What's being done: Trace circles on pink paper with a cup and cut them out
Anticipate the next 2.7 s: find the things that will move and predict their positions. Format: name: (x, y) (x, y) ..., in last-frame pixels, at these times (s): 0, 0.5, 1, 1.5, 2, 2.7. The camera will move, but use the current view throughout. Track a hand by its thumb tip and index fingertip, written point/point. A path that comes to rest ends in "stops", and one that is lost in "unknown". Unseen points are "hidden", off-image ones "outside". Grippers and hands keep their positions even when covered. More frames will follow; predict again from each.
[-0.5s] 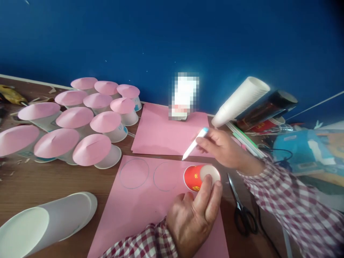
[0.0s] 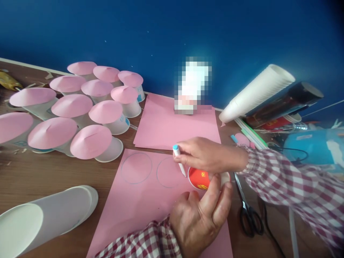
red paper cup: (207, 179) (207, 179) (208, 177) (208, 175) (209, 175) (218, 182)
white marker with blue end: (180, 160) (180, 162) (182, 156) (194, 145) (215, 147) (245, 173)
left hand: (209, 202)/(227, 185) (210, 202)/(227, 184) (210, 201)/(227, 184) (210, 200)/(228, 184) (203, 201)/(226, 183) (203, 201)/(234, 171)
right hand: (174, 158)/(186, 162) (174, 161)/(186, 163) (177, 154)/(188, 157) (193, 140)/(200, 145) (216, 143)/(216, 150) (244, 173)/(235, 169)

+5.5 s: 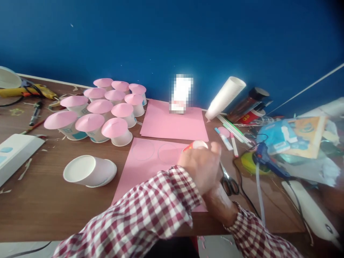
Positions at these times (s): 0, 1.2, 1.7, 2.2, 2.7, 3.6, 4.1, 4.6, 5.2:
red paper cup: (196, 147) (212, 145) (205, 155) (208, 150) (219, 150) (173, 197) (144, 195) (154, 186) (154, 186)
white marker with blue end: hidden (234, 163) (232, 147) (232, 137) (250, 140) (202, 173) (177, 170) (218, 145) (215, 142)
pink paper sheet with traced circles: (164, 170) (164, 170) (164, 170) (164, 170) (164, 170) (164, 170) (164, 170) (183, 176) (184, 176)
left hand: (207, 160)/(212, 148) (203, 156)/(208, 144) (190, 177)/(195, 165) (150, 193)/(150, 173) (170, 196)/(165, 175) (149, 214)/(152, 201) (144, 210)/(141, 196) (129, 183)/(144, 164) (143, 160)/(143, 155)
right hand: (198, 187)/(191, 186) (237, 166)/(231, 161) (213, 164)/(222, 148) (211, 151)/(222, 139) (223, 154)/(238, 140) (182, 196)/(193, 175) (159, 203)/(167, 177) (210, 158)/(211, 150) (214, 151)/(212, 151)

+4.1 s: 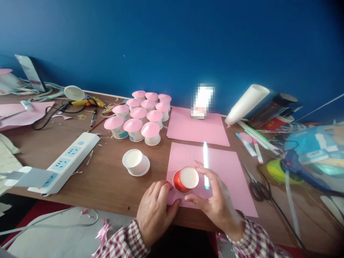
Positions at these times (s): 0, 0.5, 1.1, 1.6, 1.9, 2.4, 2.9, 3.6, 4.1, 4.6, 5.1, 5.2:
red paper cup: (185, 179) (193, 173) (193, 173) (193, 173) (193, 173) (193, 173) (193, 173) (193, 173) (183, 163) stops
white marker with blue end: (206, 166) (242, 147) (238, 146) (240, 144) (241, 143) (242, 138) (242, 136) (213, 155) (206, 157) stops
pink paper sheet with traced circles: (209, 176) (209, 175) (208, 177) (208, 178) (208, 177) (209, 172) (209, 170) stops
left hand: (176, 198)/(173, 187) (162, 176)/(173, 161) (171, 158)/(170, 154) (169, 159)/(172, 156) (172, 156)/(172, 151) (172, 158)/(174, 152) (178, 181)/(176, 168) (180, 195)/(182, 191) stops
right hand: (190, 192)/(199, 171) (234, 160)/(235, 152) (236, 155)/(234, 155) (236, 155)/(235, 156) (237, 153)/(236, 155) (238, 149)/(237, 150) (238, 147)/(237, 148) (196, 178)/(207, 165) (190, 175)/(200, 166) stops

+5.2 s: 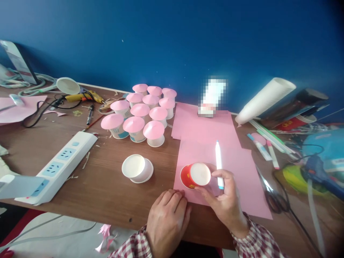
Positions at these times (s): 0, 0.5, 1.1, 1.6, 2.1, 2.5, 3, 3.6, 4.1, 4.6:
white marker with blue end: (219, 165) (219, 166) (218, 166) (227, 169) (269, 178) (248, 146) (175, 150) (171, 159) (171, 158) (179, 153)
left hand: (187, 206)/(188, 201) (187, 204)/(188, 202) (194, 209)/(197, 197) (206, 207)/(203, 180) (198, 195)/(203, 180) (202, 197)/(203, 181) (198, 195)/(203, 181) stops
right hand: (200, 185)/(213, 175) (198, 186)/(211, 176) (196, 187)/(210, 176) (208, 191)/(217, 177) (263, 186)/(261, 172) (250, 148)/(244, 142) (173, 144)/(178, 152) (169, 154)/(174, 160) (170, 155)/(176, 160) (178, 148)/(182, 154)

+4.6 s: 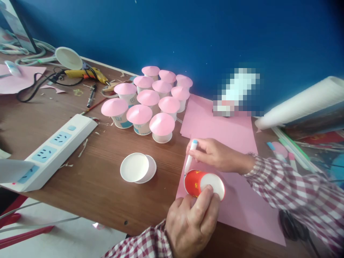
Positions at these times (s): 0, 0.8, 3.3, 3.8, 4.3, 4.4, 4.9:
red paper cup: (204, 185) (206, 185) (202, 189) (202, 189) (209, 197) (213, 197) (219, 192)
white marker with blue end: (191, 157) (231, 171) hidden hidden hidden outside (241, 238)
left hand: (206, 208)/(215, 195) (202, 211)/(216, 194) (228, 229)/(226, 207) (219, 225)/(221, 205) (214, 225)/(223, 203) (213, 223)/(222, 201) (214, 221)/(220, 200)
right hand: (191, 151)/(194, 159) (238, 173)/(230, 172) unknown

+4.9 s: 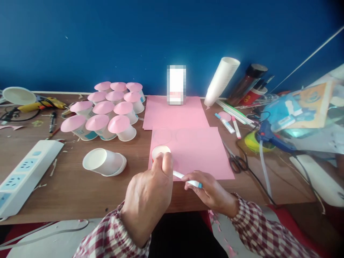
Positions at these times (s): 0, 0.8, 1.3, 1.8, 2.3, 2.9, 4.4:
red paper cup: (161, 154) (163, 157) (183, 162) (192, 162) (189, 155) stops
white marker with blue end: (187, 180) (201, 157) (215, 151) (216, 144) (206, 139) (205, 141) (203, 140)
left hand: (159, 173)/(165, 160) (164, 166)/(164, 157) (183, 175)/(189, 168) (207, 197)/(213, 189) (206, 199)/(200, 197) (207, 198)/(200, 198) (207, 194)/(198, 196)
right hand: (191, 186)/(182, 181) (205, 163)/(200, 157) (217, 158)/(213, 151) (206, 162)/(215, 143) (192, 163)/(203, 141) (192, 163)/(203, 142) (189, 162)/(201, 141)

